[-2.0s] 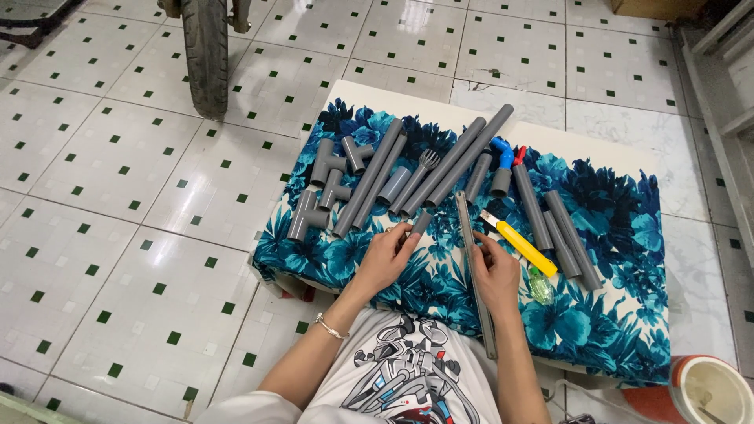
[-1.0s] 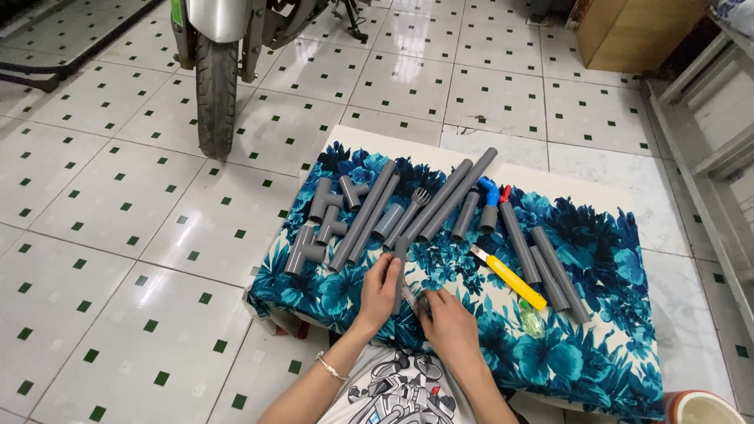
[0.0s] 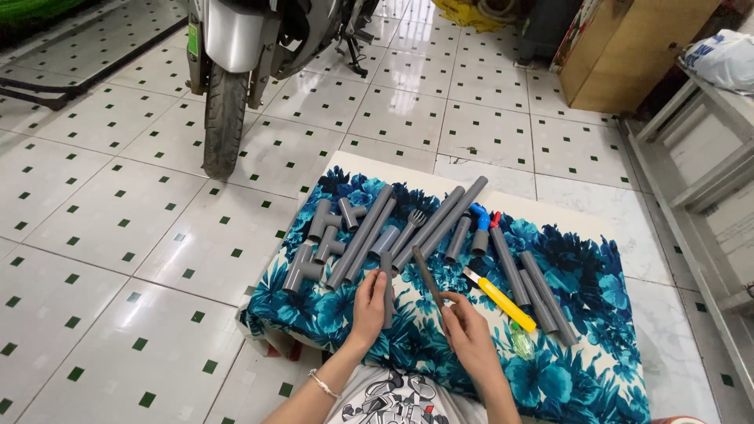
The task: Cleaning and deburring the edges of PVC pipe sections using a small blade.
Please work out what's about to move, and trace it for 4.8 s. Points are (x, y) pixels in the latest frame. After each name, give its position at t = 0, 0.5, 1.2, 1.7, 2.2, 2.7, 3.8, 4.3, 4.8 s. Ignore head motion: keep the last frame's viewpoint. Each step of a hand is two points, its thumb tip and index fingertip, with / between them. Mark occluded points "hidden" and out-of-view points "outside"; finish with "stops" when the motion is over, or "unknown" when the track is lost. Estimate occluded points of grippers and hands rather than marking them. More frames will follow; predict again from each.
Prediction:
short gray PVC pipe: (386, 290) (387, 289) (387, 290) (387, 285) (422, 236) (413, 233) (415, 250) (416, 249) (421, 247)
long flat metal blade: (439, 302) (431, 313) (428, 321) (433, 317) (449, 293) (448, 307) stops
left hand: (383, 276)/(395, 275) (384, 276)/(397, 275) (384, 276)/(394, 279) (379, 269)/(396, 271) (409, 220)/(436, 209) (396, 225)/(427, 205) (405, 245)/(432, 231) (399, 247)/(428, 229) (405, 244)/(436, 232)
right hand: (444, 311)/(436, 300) (434, 320)/(421, 316) (428, 331)/(420, 298) (431, 330)/(425, 296) (448, 308)/(452, 265) (444, 323)/(456, 283) (442, 328)/(456, 290) (444, 330)/(458, 294) (447, 326)/(463, 290)

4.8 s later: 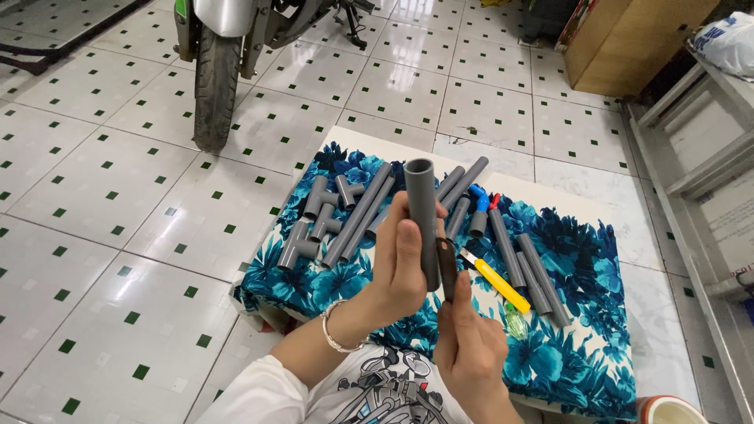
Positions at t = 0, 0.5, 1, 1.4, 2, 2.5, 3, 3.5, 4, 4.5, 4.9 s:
short gray PVC pipe: (425, 228) (429, 231) (436, 233) (434, 174) (295, 197) (259, 211) hidden hidden hidden (270, 214) (303, 156)
long flat metal blade: (449, 291) (454, 289) (458, 288) (459, 226) (634, 265) (643, 316) hidden hidden hidden (656, 334) (589, 182)
small table with blue floral cloth: (461, 265) (461, 265) (461, 265) (461, 265) (461, 265) (461, 265) (447, 275) (451, 248) stops
left hand: (409, 225)/(441, 212) (416, 229)/(449, 216) (423, 231)/(453, 219) (415, 168)/(452, 158) (316, 201)/(313, 205) (271, 213)/(273, 220) (285, 210)/(273, 217) (286, 212)/(271, 219) (285, 214)/(267, 221) (277, 214)/(271, 227) (299, 154)/(316, 155)
right hand: (446, 309)/(464, 272) (450, 306)/(469, 272) (452, 305)/(471, 270) (459, 243)/(467, 206) (624, 267)/(628, 248) (632, 316)/(637, 317) (646, 334)/(640, 358) (650, 371)/(643, 395) (656, 377)/(650, 403) (633, 321)/(640, 339) (585, 196)/(571, 181)

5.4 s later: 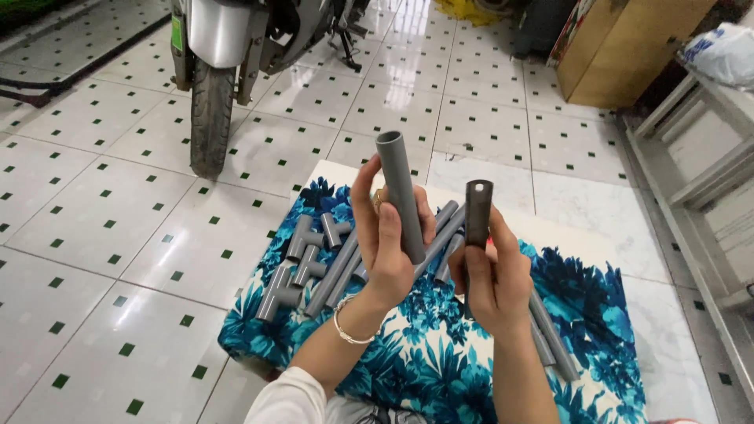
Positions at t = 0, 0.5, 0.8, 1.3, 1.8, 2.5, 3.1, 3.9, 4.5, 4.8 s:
short gray PVC pipe: (403, 201) (411, 224) (405, 228) (400, 228) (404, 227) (419, 218) (451, 207) (444, 201) (433, 203) (440, 205)
long flat metal blade: (476, 239) (456, 279) (446, 288) (440, 291) (440, 299) (448, 305) (461, 292) (454, 285) (448, 289) (454, 287)
left hand: (385, 203)/(388, 163) (409, 248)/(388, 183) (406, 249)/(384, 186) (398, 252)/(377, 185) (392, 245)/(383, 185) (408, 249)/(402, 185) (433, 250)/(440, 181) (431, 241)/(427, 174) (420, 237)/(416, 169) (428, 239)/(424, 171)
right hand: (479, 246)/(485, 200) (455, 286)/(467, 241) (444, 296)/(451, 250) (438, 301)/(448, 260) (436, 309)/(447, 260) (439, 305)/(463, 257) (460, 294)/(488, 253) (448, 290)/(478, 240) (438, 293)/(464, 241) (443, 292)/(472, 241)

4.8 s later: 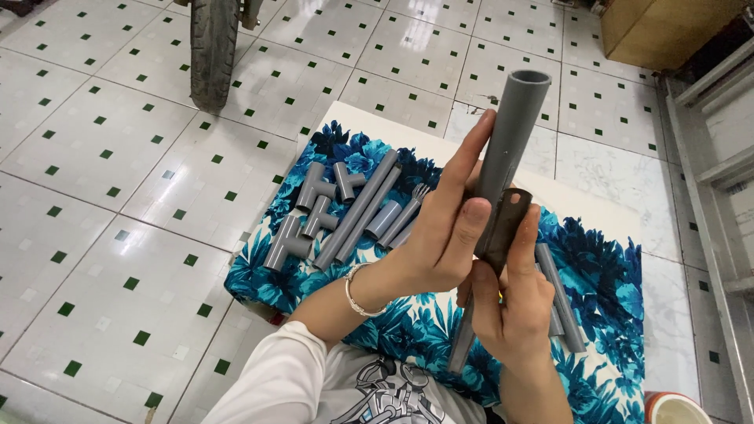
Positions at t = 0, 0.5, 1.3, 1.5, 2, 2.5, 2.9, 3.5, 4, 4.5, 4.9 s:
short gray PVC pipe: (503, 163) (495, 158) (478, 151) (468, 146) (479, 154) (464, 149) (474, 154) (465, 151) (468, 149) (468, 152) (479, 161)
long flat metal blade: (495, 257) (489, 256) (482, 259) (478, 262) (486, 259) (475, 262) (483, 261) (473, 258) (475, 257) (474, 254) (480, 254)
left hand: (485, 202)/(487, 119) (477, 195)/(474, 115) (463, 187)/(457, 108) (456, 183)/(449, 105) (467, 190)/(458, 114) (451, 182)/(441, 107) (462, 186)/(451, 111) (456, 185)/(446, 111) (460, 184)/(451, 110) (458, 185)/(450, 112) (468, 197)/(460, 120)
right hand: (478, 261)/(527, 208) (472, 261)/(514, 205) (470, 269)/(499, 211) (467, 273)/(494, 212) (473, 272)/(504, 210) (466, 275)/(492, 214) (474, 276)/(501, 216) (471, 274)/(498, 220) (472, 273)/(501, 218) (470, 268)/(500, 214) (473, 266)/(506, 217)

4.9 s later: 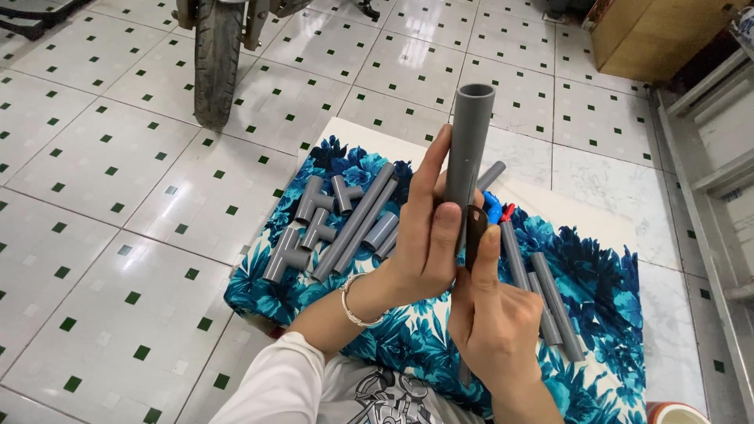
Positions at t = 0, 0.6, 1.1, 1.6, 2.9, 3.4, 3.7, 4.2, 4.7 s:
short gray PVC pipe: (464, 172) (464, 175) (464, 178) (474, 189) (459, 183) stops
long flat metal blade: (471, 261) (474, 260) (472, 264) (480, 262) (472, 278) (467, 275) stops
left hand: (455, 206)/(445, 134) (456, 211)/(449, 142) (453, 213)/(448, 140) (456, 221)/(457, 150) (440, 211)/(439, 142) (446, 213)/(440, 143) stops
right hand: (466, 273)/(493, 225) (468, 274)/(498, 223) (463, 274)/(494, 226) (470, 273)/(505, 224) (459, 289)/(488, 229) (455, 287)/(485, 229) stops

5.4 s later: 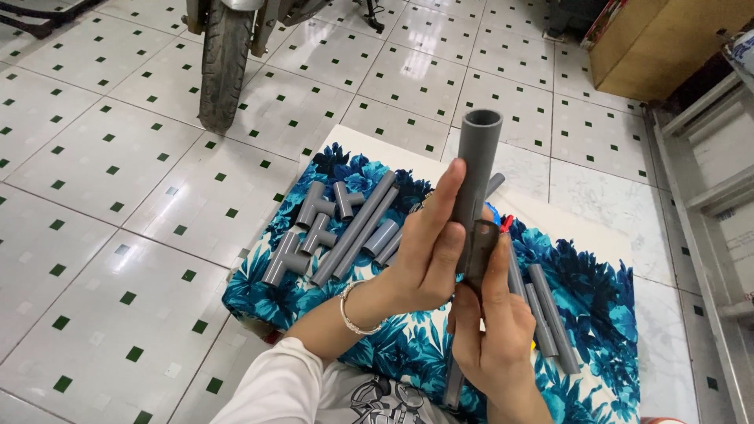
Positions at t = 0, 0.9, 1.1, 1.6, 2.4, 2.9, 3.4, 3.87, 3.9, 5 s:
short gray PVC pipe: (472, 192) (456, 182) (463, 185) (465, 186) (457, 180) (450, 176) (465, 188) (460, 197) stops
long flat metal blade: (474, 277) (464, 281) (468, 278) (470, 278) (464, 278) (454, 281) (485, 288) (477, 291) (477, 291) (470, 284)
left hand: (465, 226)/(463, 165) (451, 217)/(453, 162) (454, 219)/(458, 164) (455, 216)/(461, 162) (448, 214)/(450, 158) (440, 208)/(441, 148) (450, 219)/(457, 150) (447, 232)/(447, 153) (447, 233)/(447, 153) (448, 232)/(450, 160)
right hand: (462, 288)/(494, 235) (456, 294)/(482, 237) (457, 293)/(487, 237) (459, 292)/(489, 236) (456, 293)/(481, 236) (447, 296)/(466, 238) (473, 298)/(509, 241) (463, 298)/(491, 241) stops

